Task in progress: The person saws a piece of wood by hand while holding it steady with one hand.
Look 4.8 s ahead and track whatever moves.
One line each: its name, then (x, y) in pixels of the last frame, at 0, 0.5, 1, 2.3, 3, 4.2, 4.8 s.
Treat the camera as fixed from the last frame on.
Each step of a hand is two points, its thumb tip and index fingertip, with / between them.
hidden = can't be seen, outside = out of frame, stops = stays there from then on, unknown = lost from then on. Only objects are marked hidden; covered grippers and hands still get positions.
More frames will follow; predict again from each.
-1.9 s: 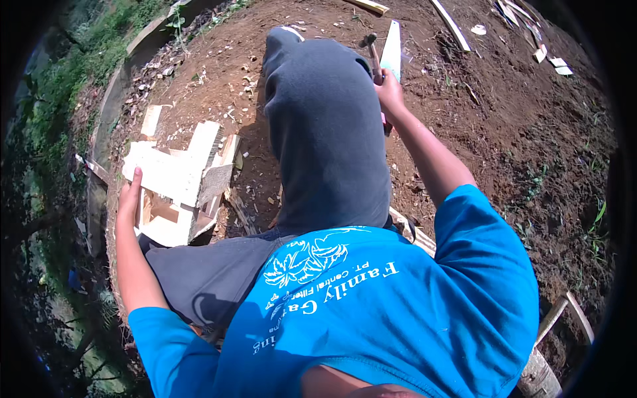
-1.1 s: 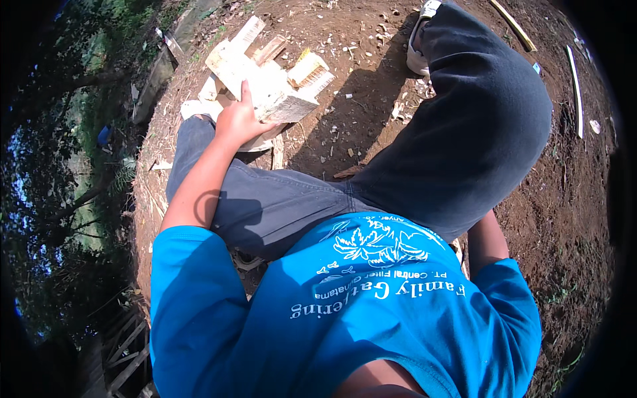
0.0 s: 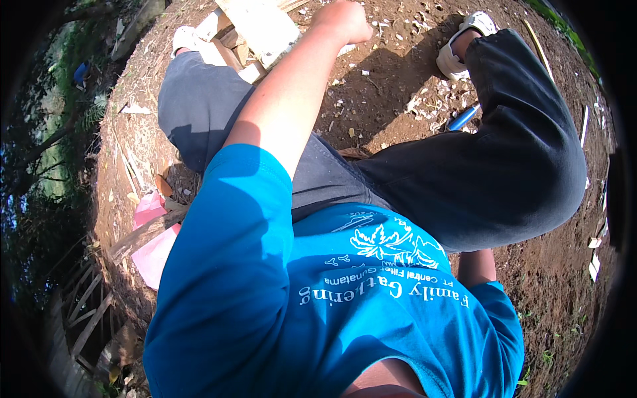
pale wooden stool frame: (257, 30) (276, 50) (194, 120) (264, 39) (272, 33) (284, 42) (287, 44)
red-handled hand saw: hidden hidden hidden (345, 58) (370, 71) (342, 76) (331, 70)
left hand: (360, 18)/(357, 24) outside (298, 380)/(352, 374) (230, 5)/(228, 13) outside/(238, 12) outside/(228, 4) outside/(226, 7)
right hand: (489, 162)/(491, 161) (513, 151)/(514, 149) unknown

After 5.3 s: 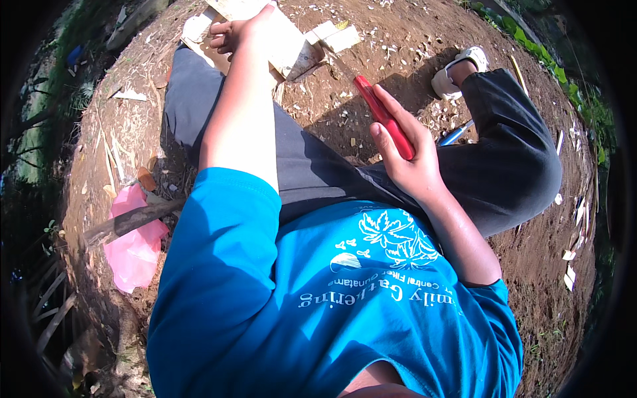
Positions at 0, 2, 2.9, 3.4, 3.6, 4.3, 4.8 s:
pale wooden stool frame: (283, 42) (292, 35) (296, 38) (299, 34) (299, 36) (287, 32) (281, 32)
red-handled hand saw: (361, 85) (387, 84) (374, 71) (368, 75) (362, 86) (384, 36) (387, 76)
left hand: (268, 6)/(239, 8) outside outside outside outside (293, 26)/outside outside
right hand: (376, 129)/(378, 91) (399, 139)/(407, 95) (382, 101)/(389, 74) (374, 126)/(389, 91) (368, 143)/(377, 101) (389, 78)/(391, 45) (395, 146)/(407, 97)

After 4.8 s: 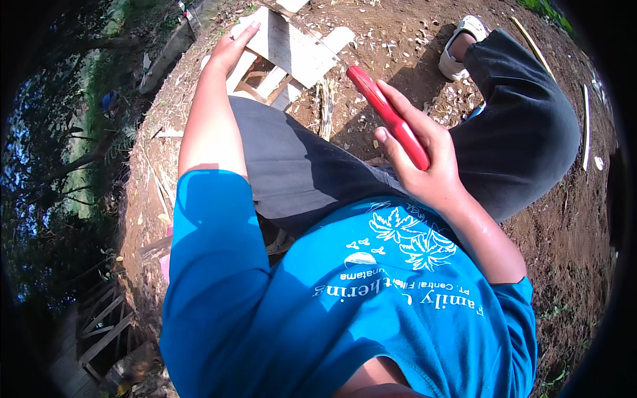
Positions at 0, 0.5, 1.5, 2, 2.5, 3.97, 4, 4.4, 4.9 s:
pale wooden stool frame: (284, 58) (282, 56) (276, 48) (282, 47) (289, 47) (270, 49) stops
red-handled hand saw: (353, 74) (321, 30) (304, 39) (324, 56) (300, 35) (283, 24) (278, 20) (308, 40) (298, 38)
left hand: (260, 26)/(255, 33) (261, 28)/(258, 32) (249, 19)/(236, 44) (243, 19)/(234, 43) (249, 25)/(234, 33) (227, 5)/(213, 17) (226, 6)/(212, 17) (227, 6)/(222, 20) (231, 5)/(217, 16)
right hand: (379, 134)/(379, 86) (341, 66)/(340, 35) (320, 85)/(322, 47) (348, 106)/(347, 62) (321, 70)/(330, 28) (307, 58)/(302, 24) (302, 52)/(297, 19) (348, 85)/(337, 36) (327, 76)/(314, 39)

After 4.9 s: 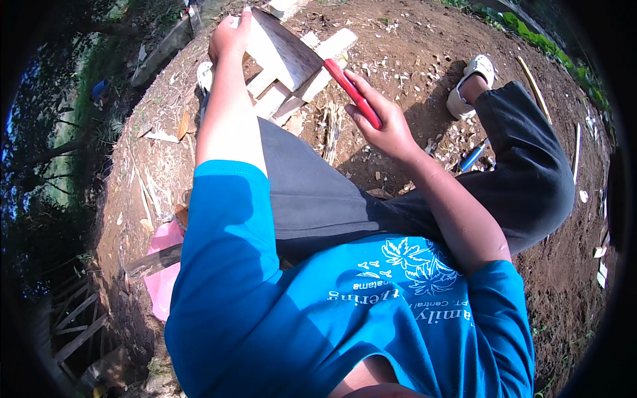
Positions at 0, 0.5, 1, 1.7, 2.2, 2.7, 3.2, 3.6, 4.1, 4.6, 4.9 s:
pale wooden stool frame: (285, 62) (292, 64) (294, 63) (291, 70) (304, 67) (300, 78) (300, 63) (303, 69) (319, 82) (303, 66) (306, 79)
red-handled hand saw: (328, 65) (375, 90) (323, 50) (313, 40) (381, 112) (333, 48) (336, 59) (330, 38) (328, 58) (388, 132) (387, 115)
left hand: (250, 10)/(231, 19) (258, 8)/(242, 16) (262, 7)/(254, 23) (277, 0)/(265, 13) (275, 3)/(261, 17) (278, 11)/(267, 21) (266, 13)/(258, 29) (287, 9)/(272, 21) (309, 12)/(291, 20) (271, 8)/(260, 18) (287, 13)/(274, 19)
right hand: (351, 110)/(346, 70) (410, 163)/(409, 104) (346, 99)/(342, 58) (303, 53)/(308, 21) (401, 180)/(408, 128) (346, 63)/(348, 39) (363, 115)/(362, 73) (346, 66)/(349, 37) (310, 21)/(318, 29) (403, 203)/(414, 153) (411, 189)/(420, 133)

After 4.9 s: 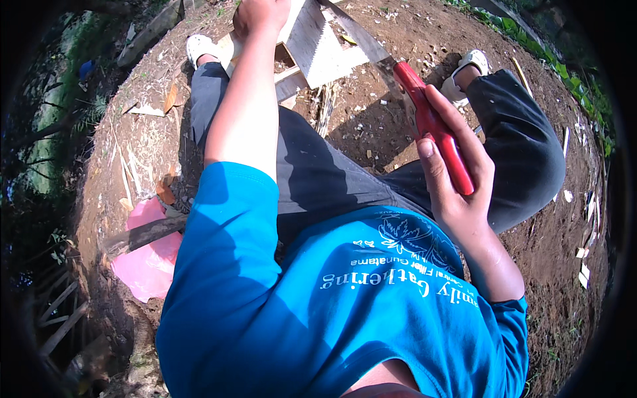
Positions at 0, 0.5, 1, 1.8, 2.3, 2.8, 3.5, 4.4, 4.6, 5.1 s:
pale wooden stool frame: (309, 48) (308, 36) (302, 49) (300, 48) (301, 46) (302, 45) (296, 41) (287, 46) (289, 44) (301, 52)
red-handled hand saw: (400, 72) (346, 27) (351, 6) (342, 21) (356, 26) (412, 42) (378, 30) (358, 32) (359, 55) (384, 44)
left hand: outside outside outside (278, 3)/(265, 11) (290, 0)/(258, 20) outside/(244, 20) outside/(242, 19) (261, 2)/(239, 22) (261, 0)/(239, 20) outside/(266, 12)
right hand: (422, 143)/(430, 93) (357, 76)/(360, 41) (350, 12)/outside (352, 66)/(361, 30) (369, 71)/(380, 36) (433, 103)/(438, 49) (396, 82)/(396, 40) (369, 77)/(365, 40) (370, 108)/(379, 67) (402, 95)/(405, 50)

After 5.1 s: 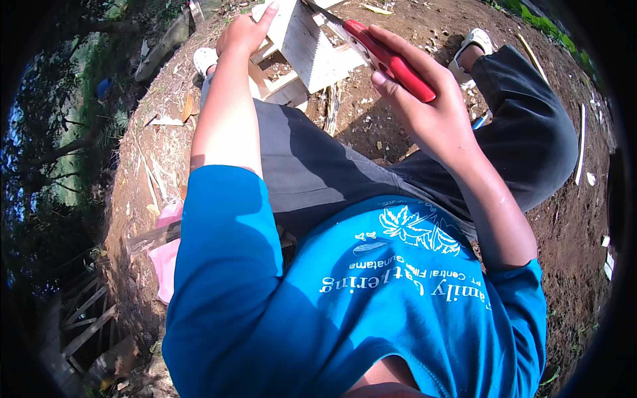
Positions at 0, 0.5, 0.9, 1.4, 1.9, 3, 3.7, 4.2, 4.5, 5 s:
pale wooden stool frame: (297, 54) (295, 51) (304, 56) (315, 66) (307, 54) (316, 38) (352, 51) (333, 39) (348, 52) (357, 60)
red-handled hand saw: (350, 32) (327, 31) (359, 49) outside (418, 46) (535, 34) (538, 31) (543, 31) (521, 17) (458, 9)
left hand: (288, 4)/(258, 20) (275, 10)/(255, 22) (280, 17)/(253, 30) (295, 27)/(271, 31) (278, 17)/(261, 23) (307, 36)/(292, 13) (340, 44)/(359, 5) (344, 23)/(322, 8) (341, 23)/(329, 32) (301, 42)/(273, 32)
right hand: (376, 78)/(374, 34) (333, 87)/(336, 23) (382, 102)/(386, 58) unknown

